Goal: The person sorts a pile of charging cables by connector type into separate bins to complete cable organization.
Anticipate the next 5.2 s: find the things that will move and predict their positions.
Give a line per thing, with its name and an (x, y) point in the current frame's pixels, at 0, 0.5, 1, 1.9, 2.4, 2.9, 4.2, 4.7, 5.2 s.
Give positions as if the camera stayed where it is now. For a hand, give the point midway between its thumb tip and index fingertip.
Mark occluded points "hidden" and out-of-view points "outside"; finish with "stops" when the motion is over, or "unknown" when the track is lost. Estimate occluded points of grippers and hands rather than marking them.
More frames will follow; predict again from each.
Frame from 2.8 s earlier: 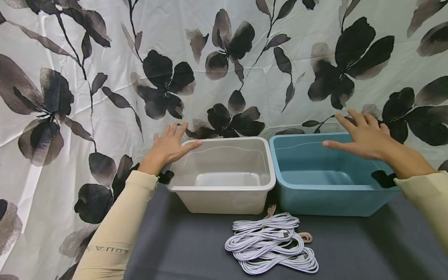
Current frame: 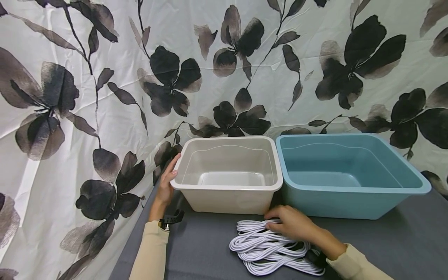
coiled white cable: (266, 226) (266, 226) (265, 225) (262, 222) (260, 217) (255, 196) (225, 141) (221, 143) (219, 147)
right hand: (269, 225) (270, 226) (270, 224) (270, 223) (269, 219) (268, 195) (236, 140) (231, 142) (229, 146)

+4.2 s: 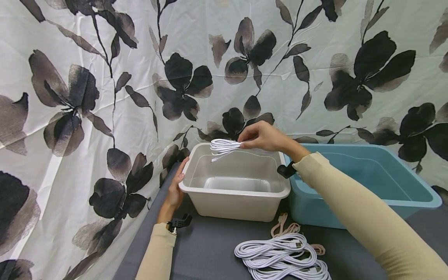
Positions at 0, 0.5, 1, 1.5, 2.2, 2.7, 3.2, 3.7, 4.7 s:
coiled white cable: (235, 146) (231, 148) (229, 151) (231, 156) (237, 179) stops
right hand: (245, 145) (240, 147) (238, 151) (239, 156) (239, 151) (243, 149) (257, 170) (274, 200) (274, 234)

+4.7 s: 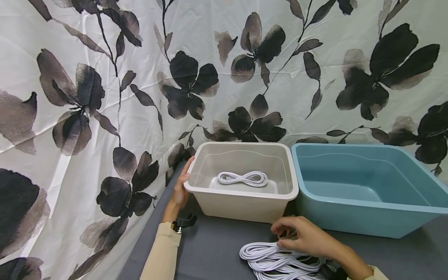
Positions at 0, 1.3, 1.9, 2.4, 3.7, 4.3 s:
coiled white cable: (273, 249) (274, 249) (275, 248) (275, 243) (273, 232) (271, 227)
right hand: (280, 239) (281, 250) (282, 249) (282, 243) (283, 235) (283, 228)

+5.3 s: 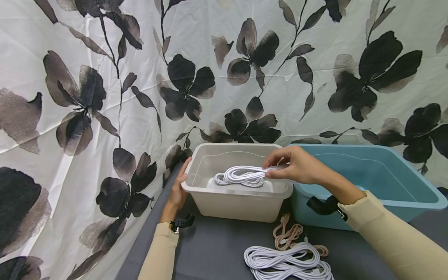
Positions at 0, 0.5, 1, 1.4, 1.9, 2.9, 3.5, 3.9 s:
coiled white cable: (259, 172) (252, 152) (247, 146) (241, 145) (235, 188) stops
right hand: (270, 173) (261, 152) (254, 146) (248, 145) (246, 142) (258, 149) (285, 178) (293, 208)

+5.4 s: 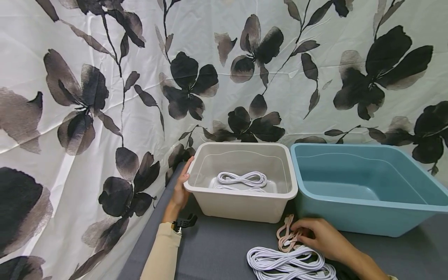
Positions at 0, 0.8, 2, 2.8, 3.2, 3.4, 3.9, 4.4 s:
coiled pink cable: (290, 239) (293, 240) (290, 231) (296, 220) (305, 206) (310, 197) (320, 167) (325, 150)
right hand: (298, 236) (299, 240) (295, 234) (303, 224) (313, 211) (317, 202) (330, 173) (335, 153)

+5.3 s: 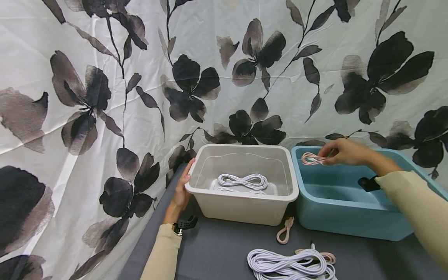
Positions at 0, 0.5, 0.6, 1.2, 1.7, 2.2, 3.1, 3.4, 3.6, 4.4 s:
coiled pink cable: (318, 159) (316, 159) (316, 160) (316, 192) stops
right hand: (326, 161) (324, 162) (324, 162) (328, 158) (330, 157) (329, 174) (314, 228) (304, 235) (299, 234) (292, 236)

